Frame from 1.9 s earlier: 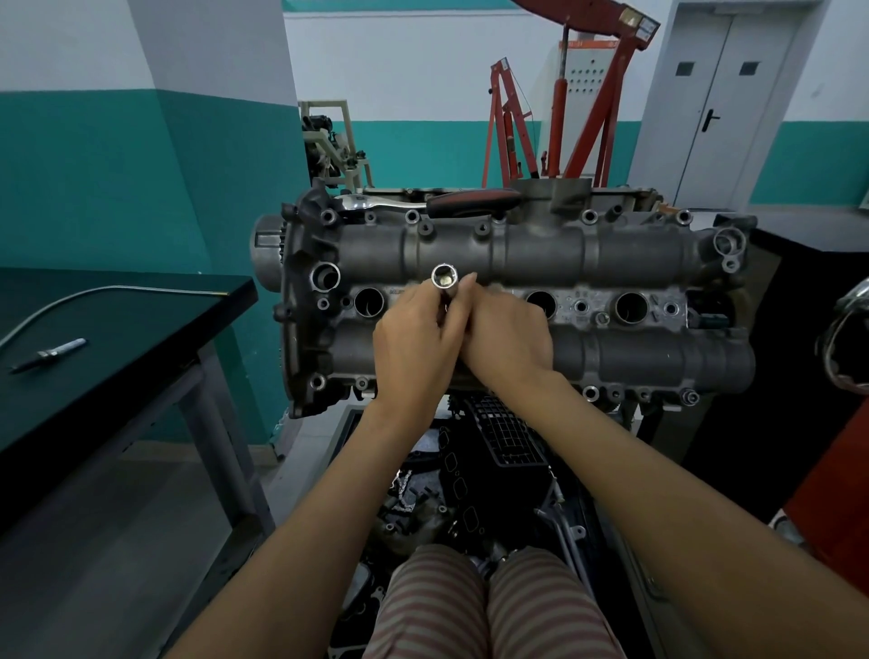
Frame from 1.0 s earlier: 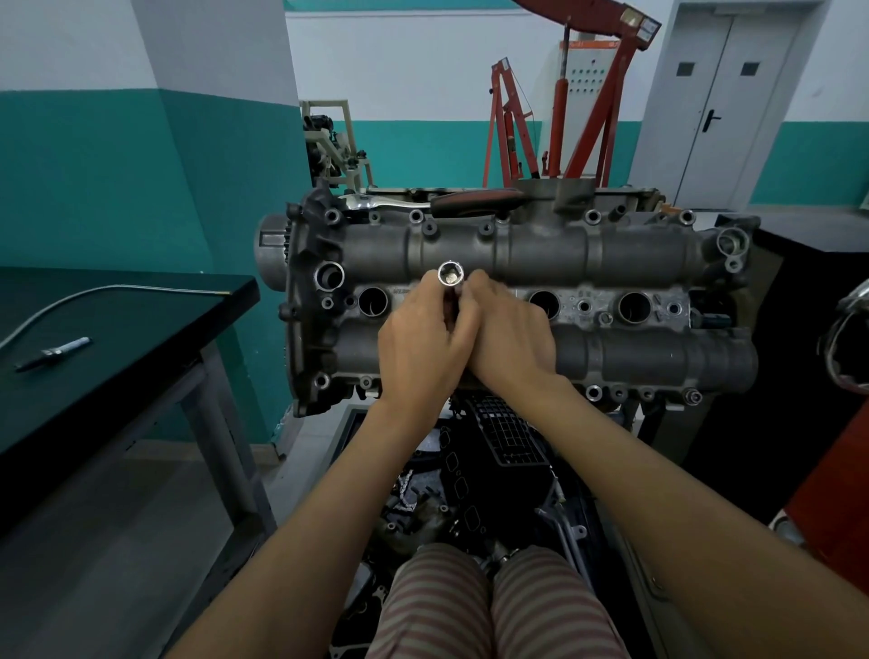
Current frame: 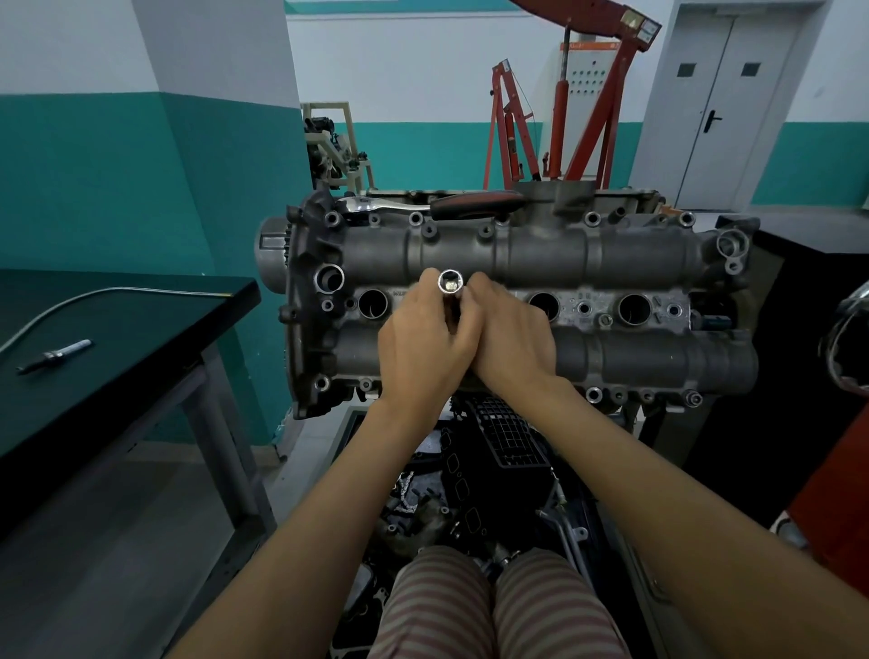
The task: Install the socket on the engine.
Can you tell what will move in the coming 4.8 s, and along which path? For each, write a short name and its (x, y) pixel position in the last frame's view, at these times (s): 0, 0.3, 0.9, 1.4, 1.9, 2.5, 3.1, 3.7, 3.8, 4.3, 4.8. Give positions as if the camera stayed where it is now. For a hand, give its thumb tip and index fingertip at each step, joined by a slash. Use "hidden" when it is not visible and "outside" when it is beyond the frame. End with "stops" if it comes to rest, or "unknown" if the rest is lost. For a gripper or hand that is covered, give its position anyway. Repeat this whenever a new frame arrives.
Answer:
right hand: (456, 296)/(470, 305) (455, 300)/(461, 320) (459, 299)/(464, 317) (459, 299)/(461, 314) (454, 292)/(464, 304) stops

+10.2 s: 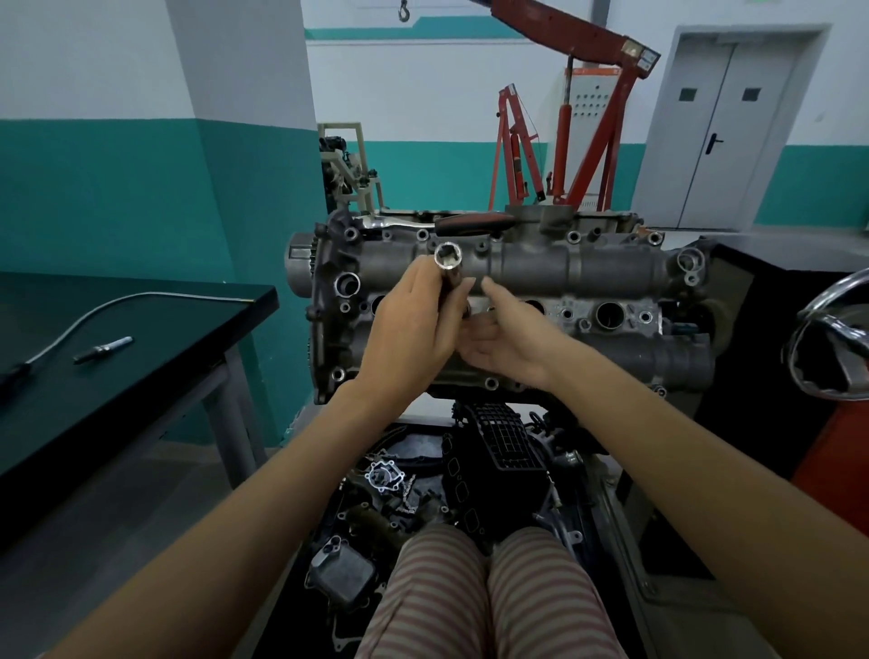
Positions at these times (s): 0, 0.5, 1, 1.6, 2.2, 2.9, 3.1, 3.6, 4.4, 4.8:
long chrome socket extension bar: (449, 268) (505, 364) (443, 320) (450, 297) (452, 292) (448, 293) (446, 287) (451, 285) (455, 290) (448, 292)
left hand: (460, 277)/(451, 285) (488, 350)/(492, 341) (459, 316)/(452, 308) (465, 304)/(455, 300) (477, 290)/(443, 299) (468, 304)/(466, 267) (467, 291)/(447, 292) (467, 283)/(445, 297) (473, 293)/(439, 299) (478, 291)/(435, 314)
right hand: (479, 284)/(448, 317) (465, 309)/(458, 313) (460, 306)/(444, 312) (489, 304)/(482, 299) (452, 312)/(468, 306) (457, 311)/(462, 309) (454, 316)/(449, 291) (459, 315)/(453, 297) (453, 309)/(458, 310) (447, 308)/(458, 311)

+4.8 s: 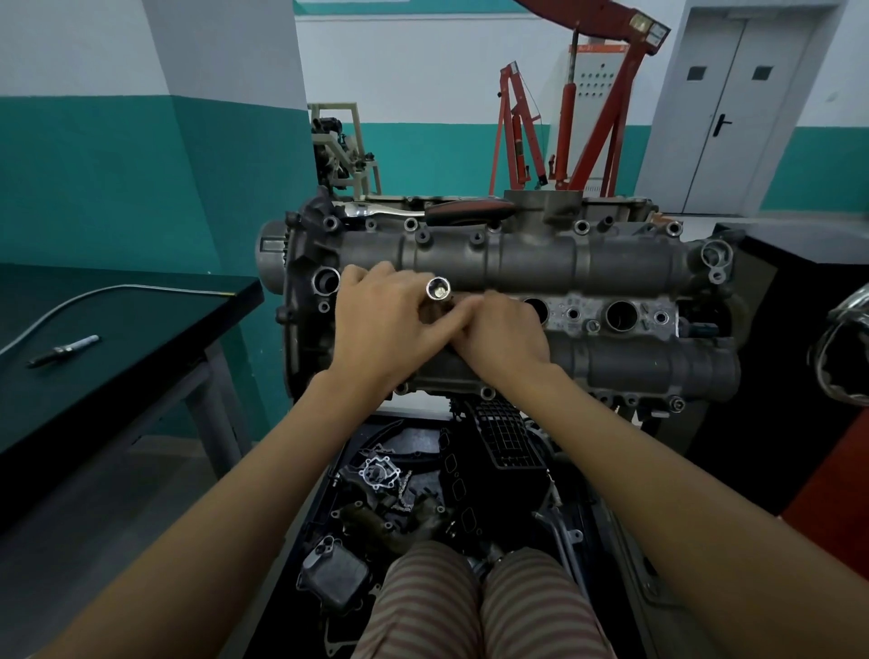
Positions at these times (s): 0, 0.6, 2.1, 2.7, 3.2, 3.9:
left hand: (472, 291)/(423, 317) (436, 252)/(415, 315) (480, 281)/(460, 270) (451, 236)/(460, 293) (471, 277)/(465, 297) (462, 297)/(461, 266)
right hand: (438, 307)/(452, 310) (492, 300)/(480, 321) (491, 290)/(479, 299) (496, 296)/(479, 306) (436, 307)/(459, 309) (445, 311)/(454, 312)

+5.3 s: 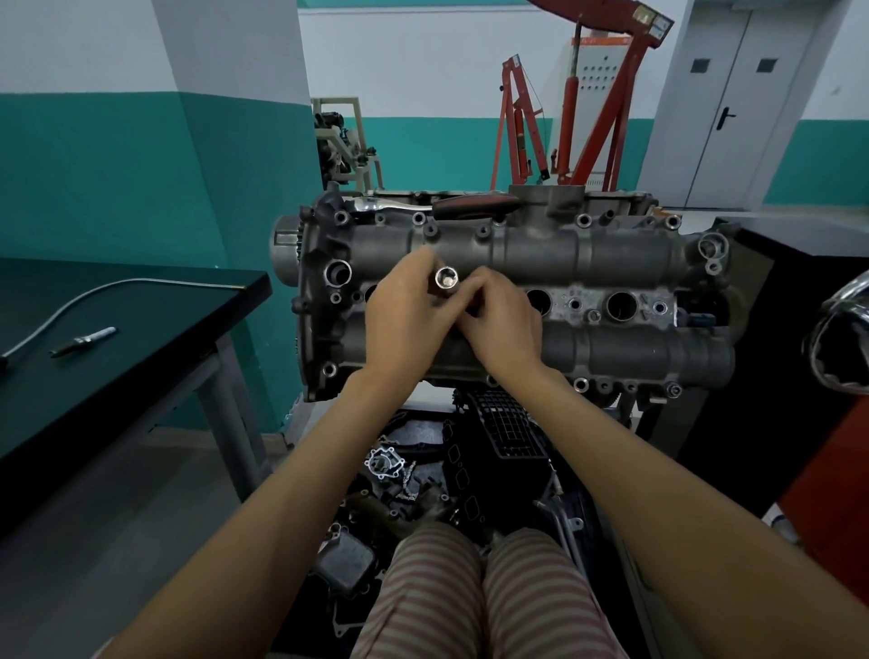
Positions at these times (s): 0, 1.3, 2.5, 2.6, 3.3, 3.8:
left hand: (471, 278)/(440, 288) (476, 288)/(450, 274) (472, 288)/(447, 278) (465, 295)/(459, 259) (469, 284)/(440, 294) (471, 294)/(456, 288)

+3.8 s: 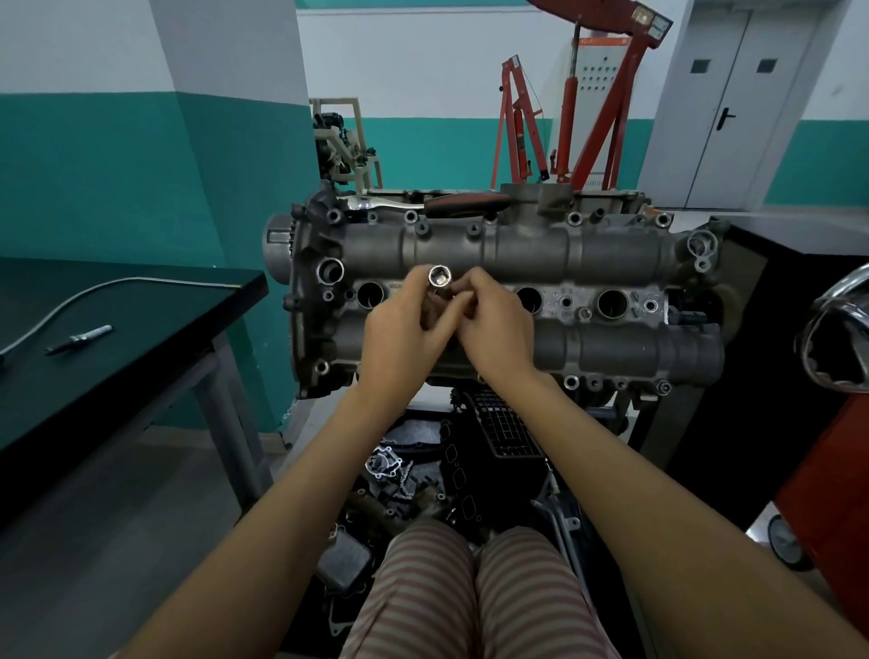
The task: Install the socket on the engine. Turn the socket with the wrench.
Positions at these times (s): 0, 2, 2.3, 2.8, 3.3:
long chrome socket extension bar: (440, 280) (501, 332) (497, 366) (473, 360) (391, 363)
left hand: (461, 290)/(446, 285) (514, 350)/(491, 311) (393, 265)/(422, 282) (398, 208)/(426, 215) (319, 232)/(333, 253)
right hand: (444, 297)/(451, 292) (458, 290)/(463, 289) (437, 260)/(436, 279) (417, 245)/(416, 274) (331, 226)/(323, 248)

